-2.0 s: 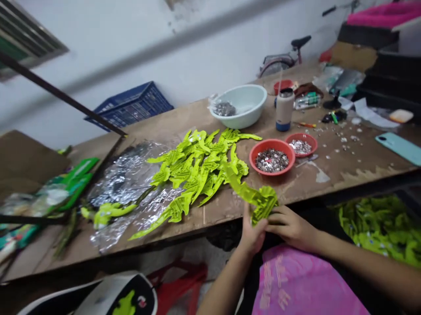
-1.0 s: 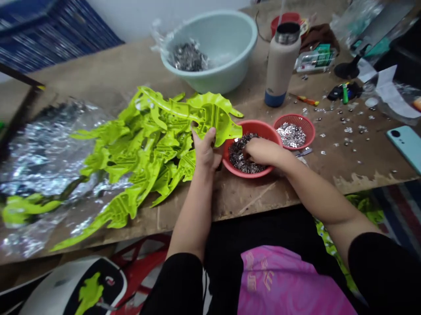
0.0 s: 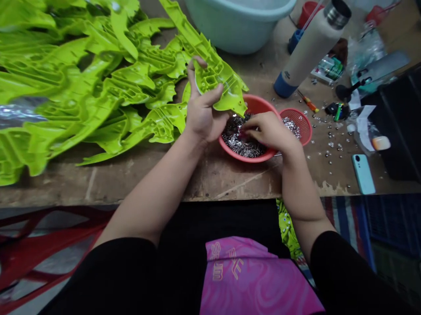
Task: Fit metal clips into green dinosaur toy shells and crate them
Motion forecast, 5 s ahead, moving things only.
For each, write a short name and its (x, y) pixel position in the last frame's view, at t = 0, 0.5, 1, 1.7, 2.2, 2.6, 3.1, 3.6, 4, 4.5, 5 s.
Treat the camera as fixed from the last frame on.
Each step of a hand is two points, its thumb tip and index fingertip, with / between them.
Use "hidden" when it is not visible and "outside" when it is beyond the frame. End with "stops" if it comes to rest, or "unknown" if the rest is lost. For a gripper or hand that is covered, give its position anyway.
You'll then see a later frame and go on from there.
green dinosaur toy shell: (217, 81) (225, 84) (231, 82) (241, 78) (245, 86) (251, 84) (250, 77) (284, 82) (260, 131) (248, 140) (256, 116)
small metal clip: hidden (251, 117) (249, 106) (246, 106) (253, 104) (249, 103) hidden hidden hidden hidden hidden
left hand: (225, 83)/(209, 56) (240, 94)/(215, 69) unknown
right hand: (247, 134)/(238, 135) (251, 122)/(250, 120) (242, 105)/(244, 99) (243, 110)/(242, 104) (250, 101)/(250, 104) (248, 101)/(247, 102) (287, 112)/(282, 109) (288, 122)/(284, 123) (281, 113)/(275, 115) (260, 119)/(251, 121) (290, 157)/(288, 152)

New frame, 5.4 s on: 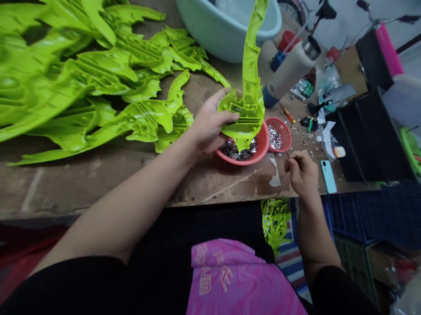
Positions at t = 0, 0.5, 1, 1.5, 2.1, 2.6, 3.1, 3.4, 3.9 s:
green dinosaur toy shell: (245, 112) (250, 120) (248, 123) (249, 126) (251, 125) (314, 196) (272, 241) (307, 266) hidden
green dinosaur toy shell: (146, 121) (146, 121) (146, 121) (146, 121) (146, 121) (146, 121) (158, 122) (194, 163) (258, 161)
thin metal tool: (288, 157) (254, 121) (253, 123) (274, 123) (277, 109) (280, 161) stops
left hand: (240, 118)/(240, 95) (249, 124)/(244, 104) (254, 131)/(253, 111) (255, 120)/(248, 109) (244, 119)/(241, 107) (271, 194)/(265, 172) (158, 154)/(157, 143) (178, 194)/(182, 193) (251, 194)/(222, 163)
right hand: (284, 156)/(281, 158) (256, 125)/(262, 132) (253, 125)/(262, 133) (249, 125)/(272, 118) (280, 121)/(274, 132) (281, 194)/(284, 163) (280, 234)/(280, 236) (285, 227)/(272, 206) (266, 178)/(250, 167)

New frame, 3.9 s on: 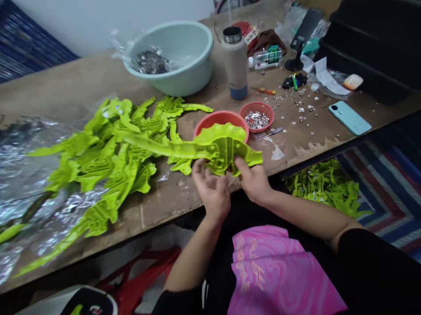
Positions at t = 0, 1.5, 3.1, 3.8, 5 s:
green dinosaur toy shell: (222, 149) (193, 123) (193, 125) (194, 121) (208, 142)
small metal clip: hidden hidden (253, 116) (194, 132) (204, 134)
left hand: (222, 173)/(197, 163) (204, 130)/(188, 124) (187, 127)/(181, 112) (189, 125)/(189, 117) (201, 145)/(213, 127)
right hand: (231, 157)/(227, 155) (198, 133)/(202, 134) (255, 118)/(251, 120) (191, 134)/(198, 132) (205, 121)/(201, 120)

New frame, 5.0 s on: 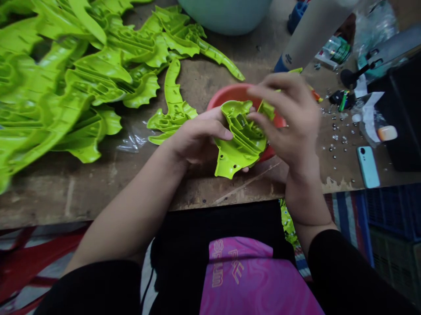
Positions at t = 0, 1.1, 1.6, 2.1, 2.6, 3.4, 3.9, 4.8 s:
green dinosaur toy shell: (240, 136) (242, 140) (243, 139) (246, 128) (248, 122) (251, 122) (254, 112) (273, 131)
thin metal tool: hidden (258, 140) (253, 127) (261, 119) (274, 119) (278, 115) (345, 122) (315, 162)
left hand: (234, 142)/(256, 117) (238, 136)/(248, 115) (236, 139)/(255, 118) (240, 134)/(248, 105) (256, 124)/(244, 102) (256, 123)/(242, 107) (250, 116)/(231, 104) (269, 145)/(249, 125)
right hand: (266, 110)/(256, 102) (253, 133)/(243, 130) (250, 125)/(241, 126) (263, 118)/(254, 117) (254, 120)/(266, 126) (249, 121)/(281, 122) (317, 135)/(305, 145) (282, 144)/(296, 105)

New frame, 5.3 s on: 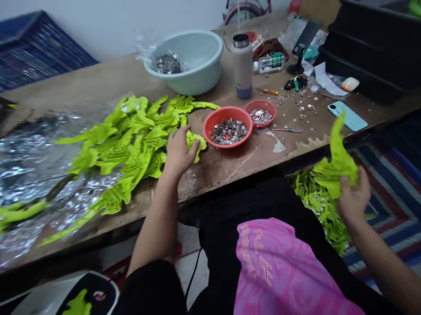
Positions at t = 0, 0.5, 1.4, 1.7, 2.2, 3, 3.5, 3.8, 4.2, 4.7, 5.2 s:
green dinosaur toy shell: (278, 164) (314, 197) hidden hidden hidden hidden hidden hidden hidden hidden hidden
green dinosaur toy shell: (192, 143) (184, 165) (194, 129) (197, 116) (204, 116) (210, 119) (211, 118) (210, 119) (207, 119) (209, 122) (211, 121)
small metal clip: hidden hidden hidden (218, 122) (205, 120) (205, 116) (207, 116) (204, 119) (207, 119) (210, 119) (212, 119)
left hand: (205, 140)/(198, 131) (191, 180)/(192, 176) unknown

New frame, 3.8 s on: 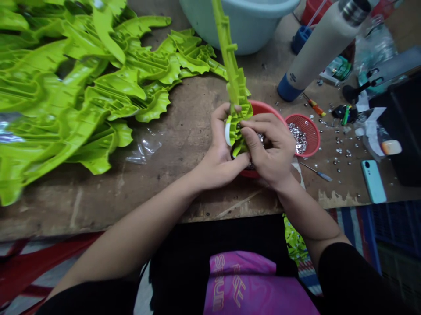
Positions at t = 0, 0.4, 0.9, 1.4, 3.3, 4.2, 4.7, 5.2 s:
green dinosaur toy shell: (239, 118) (234, 116) (238, 123) (243, 124) (245, 127) (244, 128) (248, 136) (243, 160)
small metal clip: (241, 126) (244, 127) (247, 127) (250, 128) (249, 131) hidden hidden hidden
small metal clip: hidden hidden hidden hidden hidden (302, 125) (288, 135) (250, 134)
left hand: (254, 163)/(238, 109) (254, 158)/(234, 108) (259, 166)/(244, 114) (255, 167)/(240, 113) (256, 155)/(240, 119) (239, 131)/(250, 98) (254, 151)/(253, 108) (247, 167)/(268, 147)
right hand: (240, 131)/(232, 127) (236, 124)/(236, 127) (244, 128)/(241, 134) (244, 123)/(250, 131) (275, 119)/(267, 121) (303, 126)/(297, 125) (280, 137)/(286, 134) (258, 130)/(245, 137)

